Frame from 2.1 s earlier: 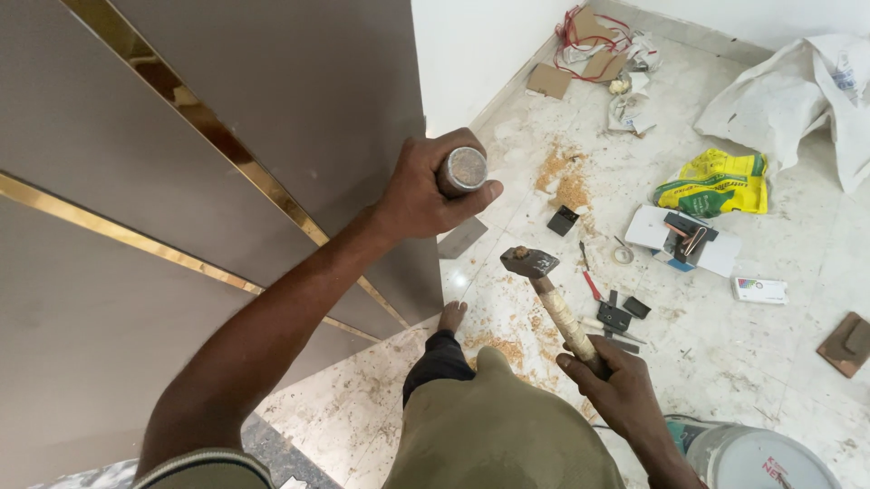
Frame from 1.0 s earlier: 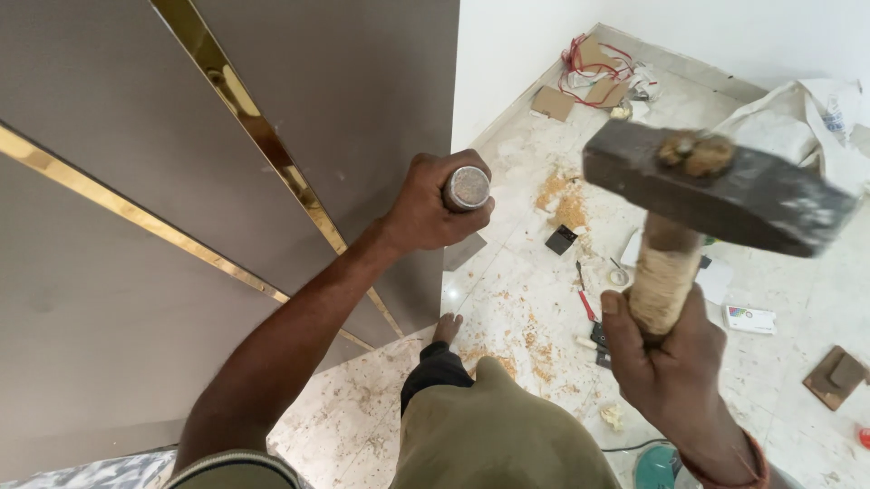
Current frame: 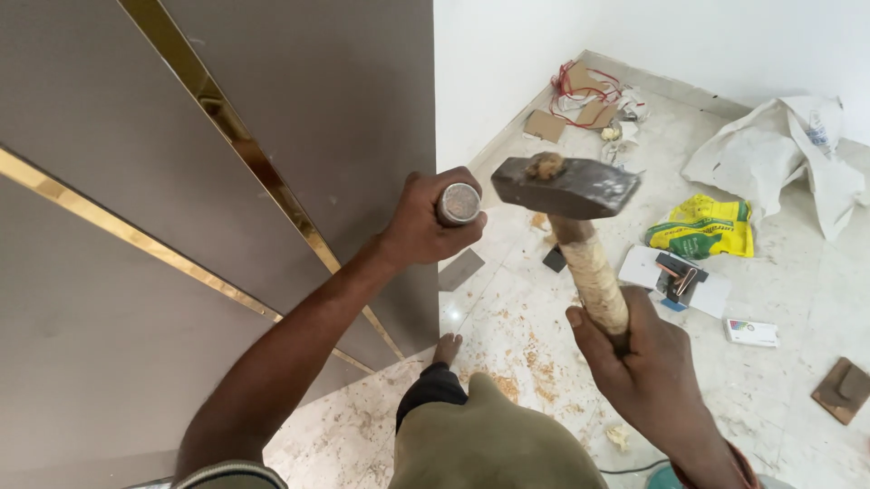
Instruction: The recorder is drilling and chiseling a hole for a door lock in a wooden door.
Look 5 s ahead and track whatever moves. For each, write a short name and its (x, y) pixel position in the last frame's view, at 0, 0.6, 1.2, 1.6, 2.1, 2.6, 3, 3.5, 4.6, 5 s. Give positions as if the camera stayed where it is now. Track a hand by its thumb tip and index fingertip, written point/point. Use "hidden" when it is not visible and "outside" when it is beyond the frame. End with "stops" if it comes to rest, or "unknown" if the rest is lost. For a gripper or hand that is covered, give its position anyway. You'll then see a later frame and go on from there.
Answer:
hammer with taped wooden handle: (585, 255) (536, 268) (601, 287) (584, 298) (562, 297) (552, 299) (481, 327) (462, 327) (581, 392) (573, 352)
metal-capped wood chisel: (457, 205) (443, 221) (398, 218) (368, 224) (378, 240) (381, 245) (386, 245) (382, 232) (417, 300) (426, 299)
left hand: (479, 216)/(467, 210) (476, 230)/(473, 217) (420, 222)/(395, 176) (402, 205)/(390, 207) (424, 233)/(411, 236) (429, 239)/(413, 238) (436, 240)/(417, 239) (434, 231)/(422, 230) (432, 287)/(388, 248) (441, 292)/(395, 259)
right hand: (576, 315)/(603, 314) (557, 316)/(580, 305) (586, 338)/(605, 350) (584, 347)/(599, 349) (579, 351)/(593, 338) (572, 350)/(586, 333) (550, 352)/(564, 320) (538, 351)/(550, 322) (587, 437)/(599, 440) (589, 394)/(599, 392)

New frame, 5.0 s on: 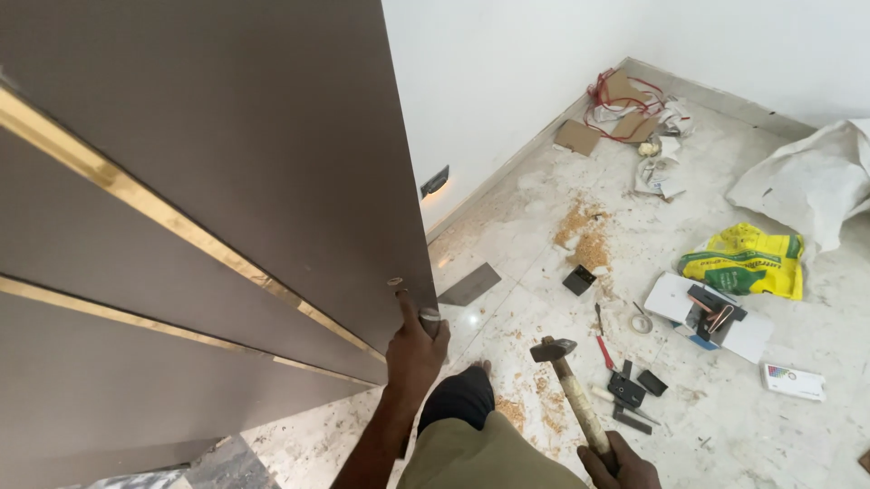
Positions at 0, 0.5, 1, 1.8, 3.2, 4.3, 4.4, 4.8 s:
hammer with taped wooden handle: (576, 401) (524, 279) (421, 224) (396, 299) (356, 297) (354, 303) (348, 301) (299, 269)
metal-capped wood chisel: (426, 333) hidden hidden (518, 432) (399, 399) (395, 443) (397, 440) (409, 437)
brown door with gold strips: (204, 231) (204, 393) outside outside outside stops
right hand: (588, 449)/(599, 447) (554, 305)/(565, 301) (461, 219)/(459, 216) (423, 261)/(415, 255) (386, 276)/(376, 275) (382, 277)/(371, 270) (381, 275)/(370, 268) (334, 250)/(321, 241)

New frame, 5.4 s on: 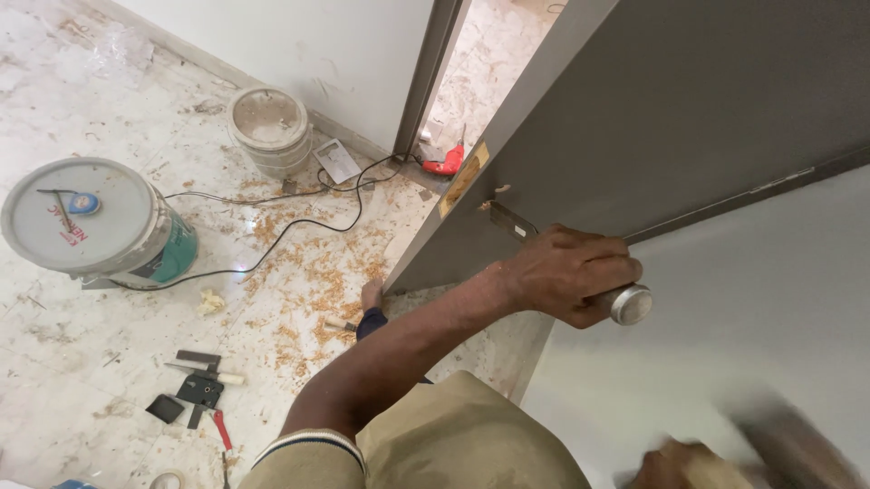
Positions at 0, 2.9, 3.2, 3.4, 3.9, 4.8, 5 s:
hammer with taped wooden handle: (754, 455) hidden (673, 373) (681, 414) (669, 400) (681, 391) (769, 407)
metal-capped wood chisel: (561, 257) (565, 263) (553, 264) (582, 298) (707, 187) (621, 216) (622, 220)
left hand: (609, 287)/(627, 275) (610, 305)/(633, 291) (599, 319)/(612, 300) (617, 321)/(606, 276) (747, 233)/(729, 184) (621, 247)/(618, 235) (617, 250)/(614, 238)

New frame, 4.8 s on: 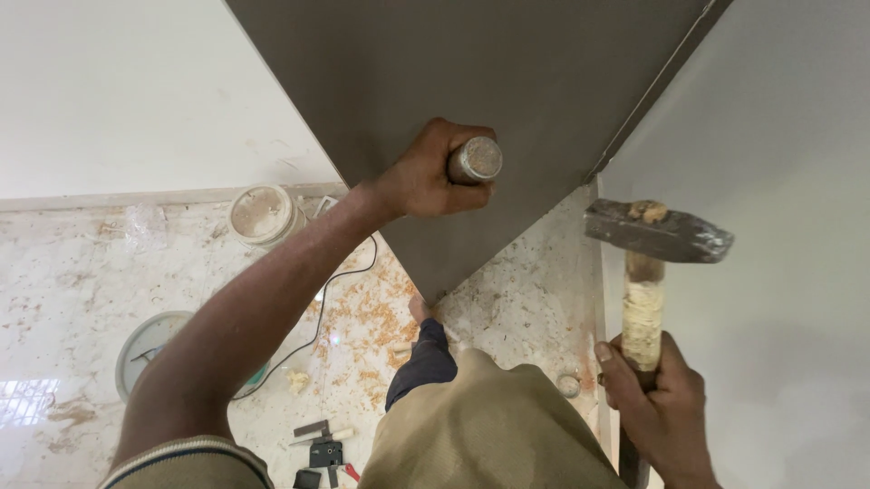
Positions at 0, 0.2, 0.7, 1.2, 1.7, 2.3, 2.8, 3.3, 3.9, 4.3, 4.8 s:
hammer with taped wooden handle: (643, 299) (705, 280) (630, 267) (591, 269) (524, 260) (581, 268) (573, 259) (534, 223) (553, 246) (603, 247) (540, 219)
metal-capped wood chisel: (472, 162) (474, 165) (469, 184) (468, 187) (456, 187) (460, 122) (474, 151) (455, 153) (442, 160) (442, 152) (451, 168)
left hand: (488, 188)/(478, 179) (486, 193)/(475, 183) (483, 209)/(483, 194) (482, 216)/(482, 196) (481, 229)/(480, 202) (482, 136)/(470, 130) (482, 173)/(475, 165) (477, 182)/(478, 172) (459, 193)/(458, 176) (462, 167)/(454, 161) (480, 185)/(478, 172)
right hand: (603, 354)/(612, 360) (622, 310)/(629, 323) (581, 313)/(606, 307) (575, 321)/(602, 309) (556, 320)/(576, 309) (572, 321)/(588, 329) (565, 320)/(582, 328) (563, 287)/(577, 282) (571, 304)/(587, 297) (589, 299)/(606, 297) (559, 294)/(573, 289)

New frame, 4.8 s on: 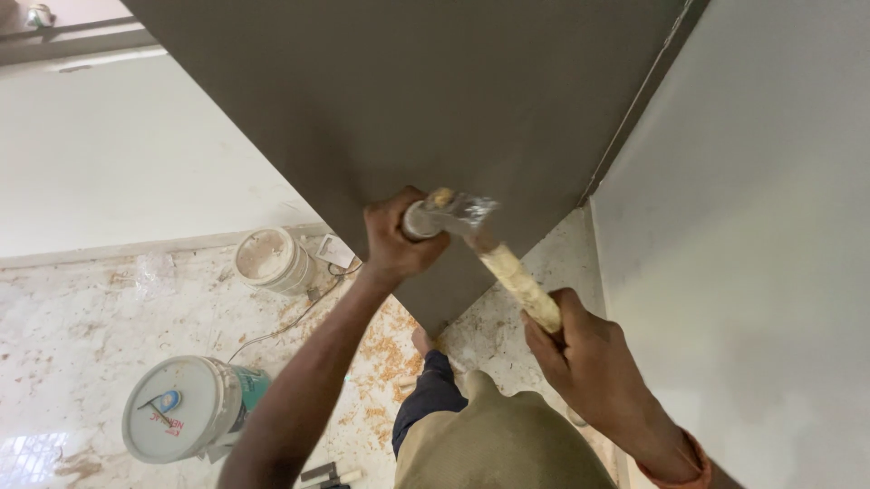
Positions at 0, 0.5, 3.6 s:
hammer with taped wooden handle: (500, 262) (592, 276) (593, 374)
metal-capped wood chisel: (417, 221) (444, 257) (403, 337)
left hand: (447, 233)/(443, 222) (462, 254)/(433, 238) (453, 279)/(418, 250)
right hand: (527, 332)/(541, 326) (571, 336)/(583, 345) (616, 392)/(626, 390)

